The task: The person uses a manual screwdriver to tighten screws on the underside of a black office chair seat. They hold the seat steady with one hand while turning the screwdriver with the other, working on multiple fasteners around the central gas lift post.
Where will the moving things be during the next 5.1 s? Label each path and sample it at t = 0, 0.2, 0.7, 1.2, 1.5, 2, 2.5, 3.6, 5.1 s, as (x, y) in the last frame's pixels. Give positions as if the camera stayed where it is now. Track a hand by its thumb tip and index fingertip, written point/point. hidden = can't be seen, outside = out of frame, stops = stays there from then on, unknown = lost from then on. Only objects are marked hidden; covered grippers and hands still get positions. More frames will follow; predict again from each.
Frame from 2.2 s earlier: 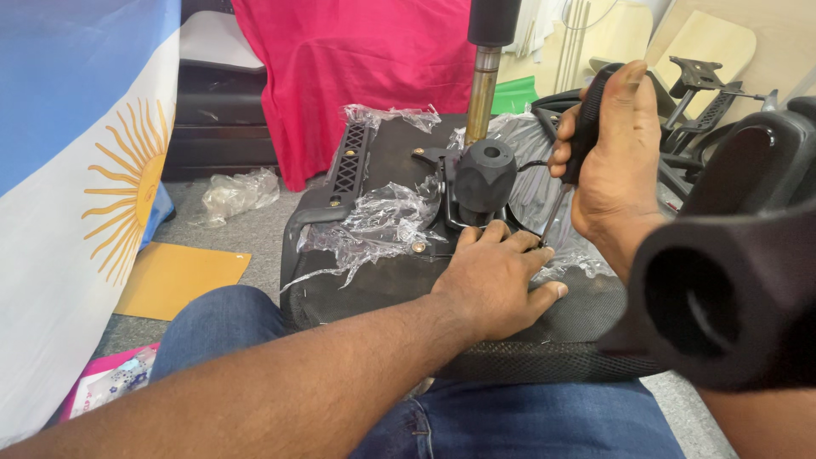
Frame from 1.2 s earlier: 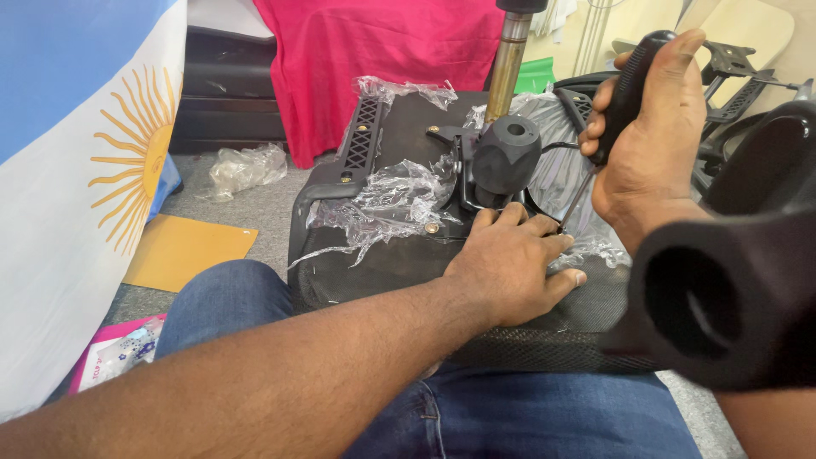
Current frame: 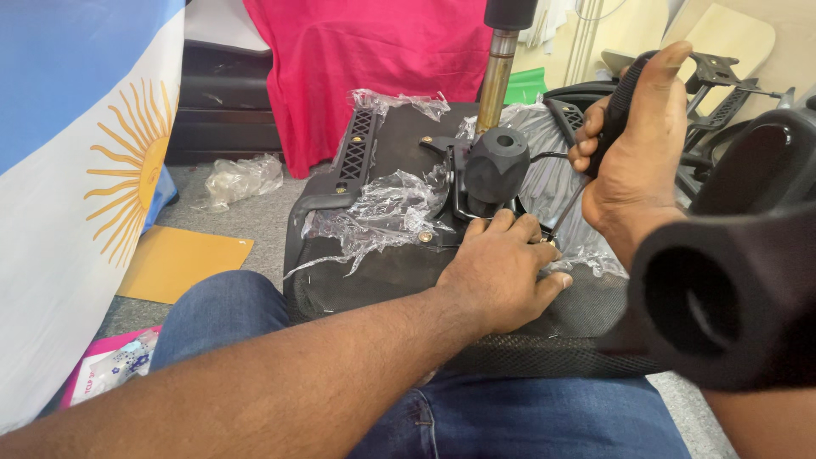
black-handled screwdriver: (606, 143) (603, 144) (595, 135) (587, 139) (588, 136) (583, 141) (593, 138) (574, 137) (439, 144)
left hand: (567, 283)/(551, 255) (568, 284)/(552, 256) (568, 282)/(552, 254) (568, 283)/(554, 254) (569, 283)/(553, 256) (570, 283)/(554, 256) (569, 282)/(554, 255) (550, 267)/(521, 259) (415, 227)/(405, 209)
right hand: (681, 54)/(622, 77) (664, 60)/(632, 83) (665, 68)/(599, 94) (639, 72)/(613, 87) (648, 63)/(600, 88) (625, 75)/(600, 95) (657, 77)/(594, 101) (640, 83)/(584, 83) (465, 41)/(423, 104)

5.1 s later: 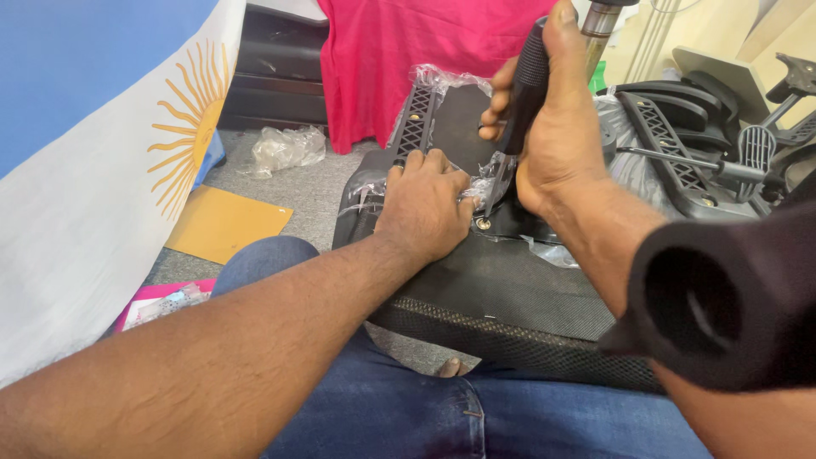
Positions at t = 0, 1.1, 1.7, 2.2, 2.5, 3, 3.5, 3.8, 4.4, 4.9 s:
black-handled screwdriver: (520, 117) (528, 119) (522, 117) (522, 120) (520, 121) (515, 116) (505, 115) (499, 113) (518, 116) (514, 115)
right hand: (572, 7)/(507, 76) (569, 3)/(530, 63) (585, 1)/(527, 44) outside/(523, 48) (571, 25)/(528, 56) (569, 27)/(518, 65) (524, 83)/(506, 92) (509, 100)/(490, 110) (520, 109)/(506, 118) (514, 112)/(493, 122)

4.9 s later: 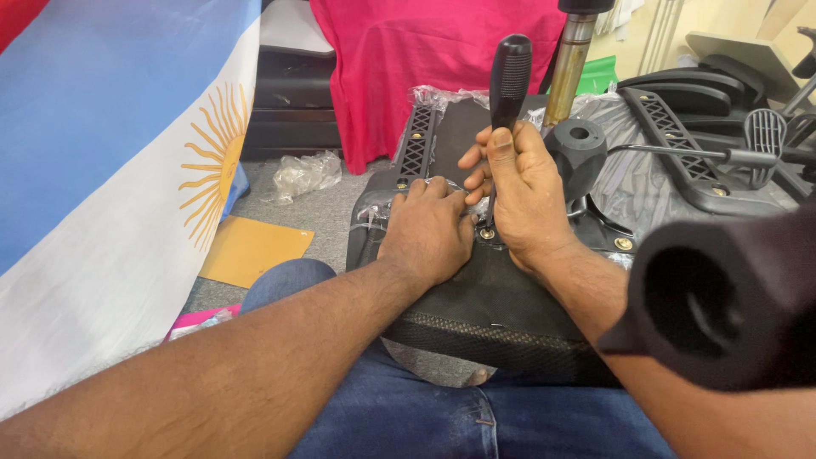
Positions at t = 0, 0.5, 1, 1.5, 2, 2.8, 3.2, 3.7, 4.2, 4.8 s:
right hand: (500, 131)/(482, 141) (509, 132)/(486, 151) (489, 117)/(496, 97) (494, 95)/(496, 116) (514, 81)/(485, 118) (539, 66)/(497, 108) (538, 70)/(495, 110) (534, 72)/(492, 112) stops

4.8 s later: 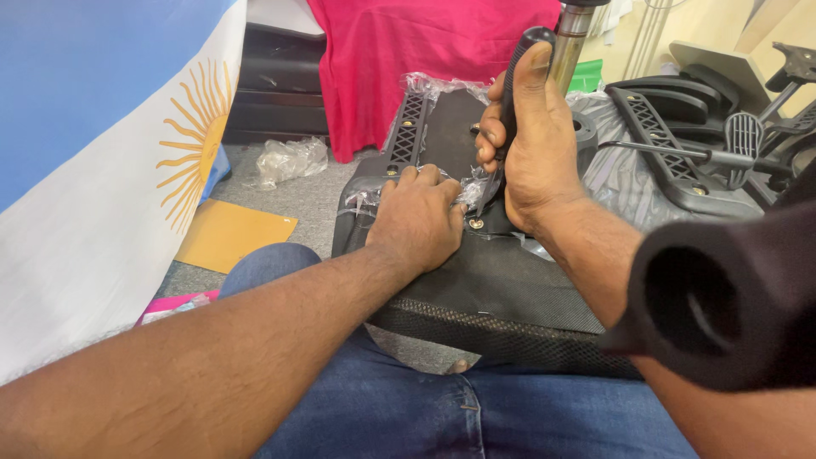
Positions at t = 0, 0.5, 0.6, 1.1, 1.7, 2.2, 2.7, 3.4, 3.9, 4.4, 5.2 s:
left hand: (462, 211)/(455, 193) (461, 211)/(456, 192) (460, 210)/(455, 193) (458, 212)/(453, 193) (458, 213)/(453, 195) (459, 215)/(468, 167) (468, 220)/(476, 190) (467, 216)/(471, 187) stops
right hand: (550, 55)/(497, 97) (542, 46)/(490, 88) (533, 44)/(488, 77) (529, 30)/(513, 6) outside/(508, 40) outside/(511, 51) outside/(515, 31) outside/(517, 30) outside/(511, 43) outside/(509, 45) outside/(515, 34)

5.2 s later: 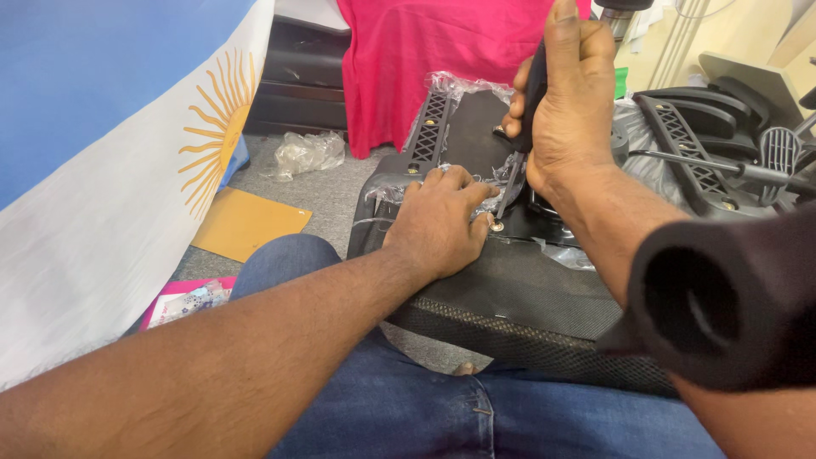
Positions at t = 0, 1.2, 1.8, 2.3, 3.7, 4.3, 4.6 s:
left hand: (488, 222)/(492, 192) (487, 220)/(491, 191) (493, 224)/(500, 195) (493, 224)/(496, 199) (479, 204)/(483, 195) (485, 196)/(478, 209) (491, 206)/(478, 214)
right hand: (567, 5)/(549, 42) (588, 8)/(543, 62) (578, 7)/(545, 47) (578, 9)/(540, 56) outside/(530, 55) (603, 3)/(518, 66) (598, 1)/(516, 66)

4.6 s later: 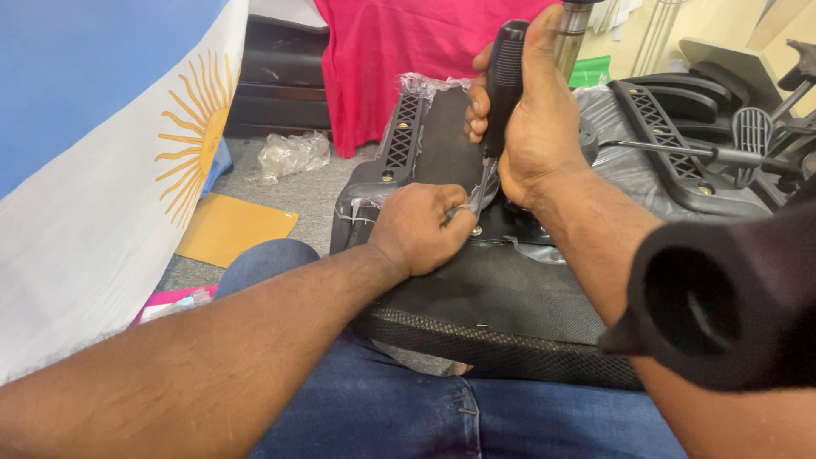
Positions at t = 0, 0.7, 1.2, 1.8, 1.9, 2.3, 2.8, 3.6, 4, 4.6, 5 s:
black-handled screwdriver: (496, 125) (502, 121) (507, 122) (506, 123) (507, 124) (509, 122) (504, 116) (508, 109) stops
left hand: (471, 209)/(459, 217) (505, 198)/(482, 186) (493, 189)/(482, 193) (488, 191)/(475, 196) (486, 189)/(474, 195) (479, 197)/(474, 198) (469, 196)/(465, 179) (465, 206)/(472, 195) stops
right hand: (564, 3)/(488, 68) (575, 5)/(494, 67) (586, 15)/(496, 69) (559, 1)/(498, 83) (561, 2)/(498, 83) (562, 0)/(499, 81) (540, 3)/(501, 33) outside/(502, 48) outside/(504, 48) outside/(505, 44) outside/(503, 37)

